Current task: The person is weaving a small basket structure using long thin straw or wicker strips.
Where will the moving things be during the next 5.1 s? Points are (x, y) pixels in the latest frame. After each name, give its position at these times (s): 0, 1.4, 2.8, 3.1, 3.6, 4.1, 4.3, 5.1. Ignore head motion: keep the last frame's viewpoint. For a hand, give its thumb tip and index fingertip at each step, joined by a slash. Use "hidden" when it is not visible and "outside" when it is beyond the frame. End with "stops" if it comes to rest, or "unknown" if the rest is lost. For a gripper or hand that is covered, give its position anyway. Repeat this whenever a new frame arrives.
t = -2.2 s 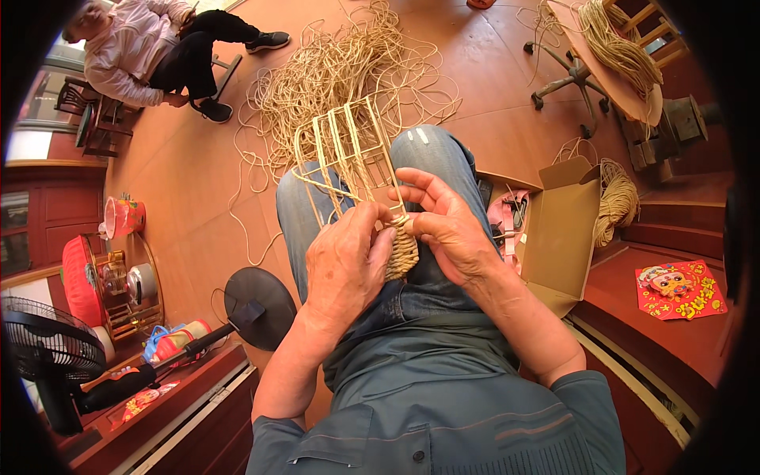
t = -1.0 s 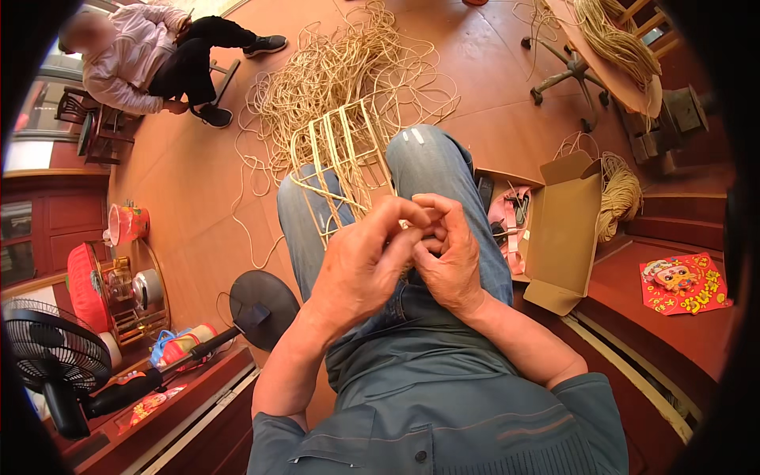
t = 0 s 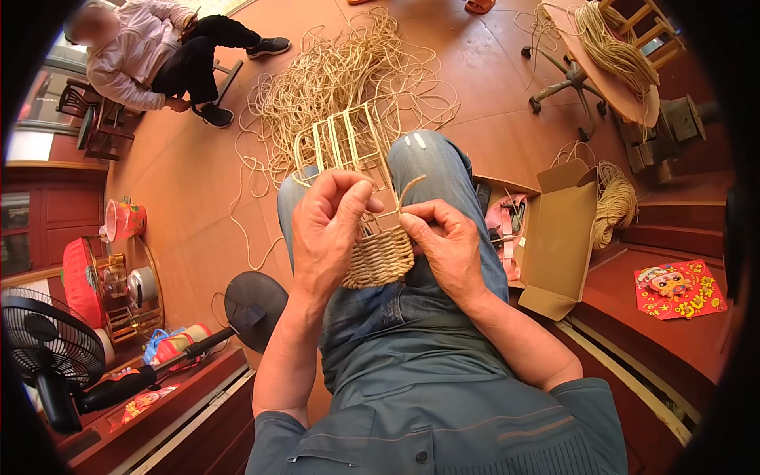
straw weaving strand: (398, 204) (334, 196) (330, 190) (342, 192) stops
left hand: (365, 188)/(368, 186) (393, 238)/(403, 206) (371, 222)/(373, 199) (326, 222)/(321, 208) (346, 237)/(331, 210) (372, 241)/(350, 200) (372, 242)/(350, 201) (369, 235)/(357, 203)
right hand: (405, 217)/(402, 215) (401, 228)/(397, 218) (391, 249)/(382, 227) (387, 250)/(383, 230) (390, 249)/(385, 228) (390, 250)/(386, 226) (390, 248)/(386, 224) (390, 237)/(378, 225)

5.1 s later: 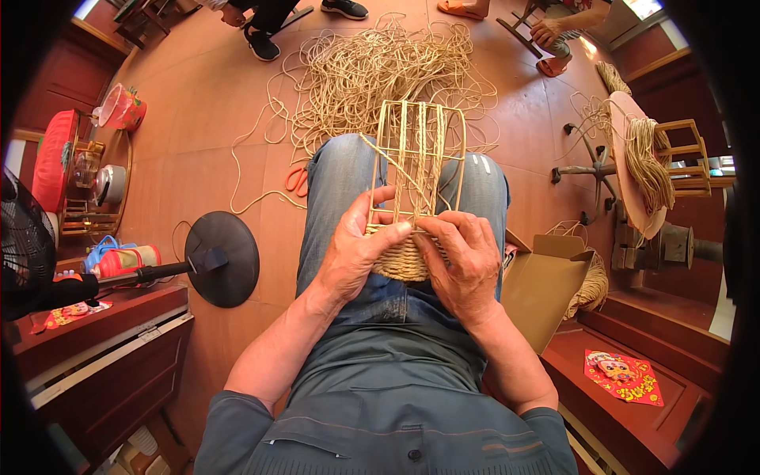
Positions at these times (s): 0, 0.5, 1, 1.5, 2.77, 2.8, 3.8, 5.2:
left hand: (406, 227)/(396, 192) (402, 222)/(392, 188) (398, 229)/(392, 194) (400, 235)/(397, 194) (400, 237)/(397, 194) (400, 237)/(398, 194) (401, 240)/(402, 191) (375, 233)/(380, 206)
right hand: (425, 237)/(423, 221) (421, 233)/(418, 222) (422, 233)/(416, 219) (424, 232)/(418, 220) (420, 228)/(420, 221) (420, 229)/(420, 222) (415, 241)/(414, 233) (446, 233)/(448, 221)

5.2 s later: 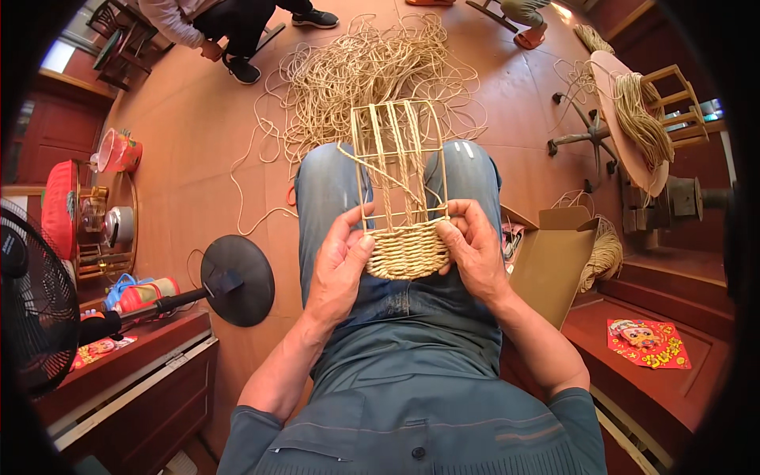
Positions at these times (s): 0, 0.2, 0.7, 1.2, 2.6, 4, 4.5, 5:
straw weaving strand: (385, 177) (385, 177) (390, 187) (407, 248) (253, 282) (359, 229) (364, 218) (363, 226)
left hand: (369, 234)/(372, 207) (366, 231)/(357, 198) (382, 192)/(387, 182) (420, 266)/(411, 266) (260, 282)/(242, 288) (392, 253)/(392, 245) (386, 236)/(392, 223) (387, 237)/(402, 219)
right hand: (439, 223)/(441, 210) (434, 224)/(436, 212) (432, 226)/(433, 210) (429, 229)/(433, 209) (407, 227)/(415, 211) (407, 226)/(413, 213) (407, 222)/(409, 212) (409, 228)/(406, 209)

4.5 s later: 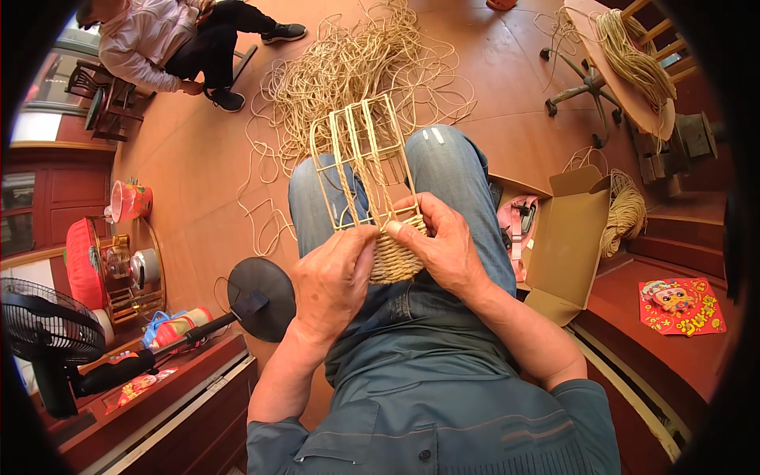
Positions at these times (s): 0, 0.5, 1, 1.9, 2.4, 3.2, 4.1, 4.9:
straw weaving strand: (344, 230) (346, 238) (360, 224) (364, 230) (366, 223) (373, 217) (376, 217) (381, 214)
left hand: (370, 244)/(373, 230) (373, 244)/(383, 224) (379, 224)/(381, 214) (368, 234)/(371, 226) (373, 227)/(371, 228) (378, 229)/(392, 209) (382, 229)/(398, 206) (385, 225)/(393, 209)
right hand: (391, 225)/(395, 212) (396, 230)/(392, 210) (397, 231)/(393, 205) (396, 231)/(395, 207) (403, 237)/(395, 205) (400, 237)/(390, 199) (402, 237)/(391, 195) (405, 237)/(406, 186)

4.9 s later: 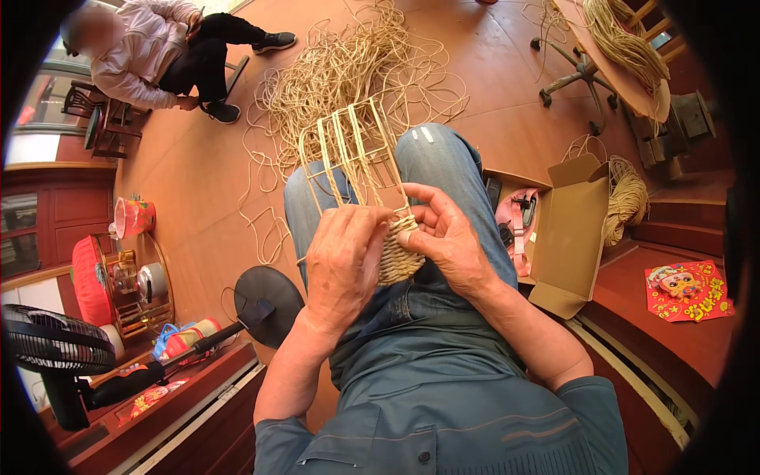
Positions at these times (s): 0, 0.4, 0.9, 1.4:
straw weaving strand: (374, 217) (388, 207) (395, 203) (400, 200)
left hand: (379, 228)/(385, 212) (389, 219)/(394, 208) (394, 216)/(392, 212) (386, 228)/(394, 212)

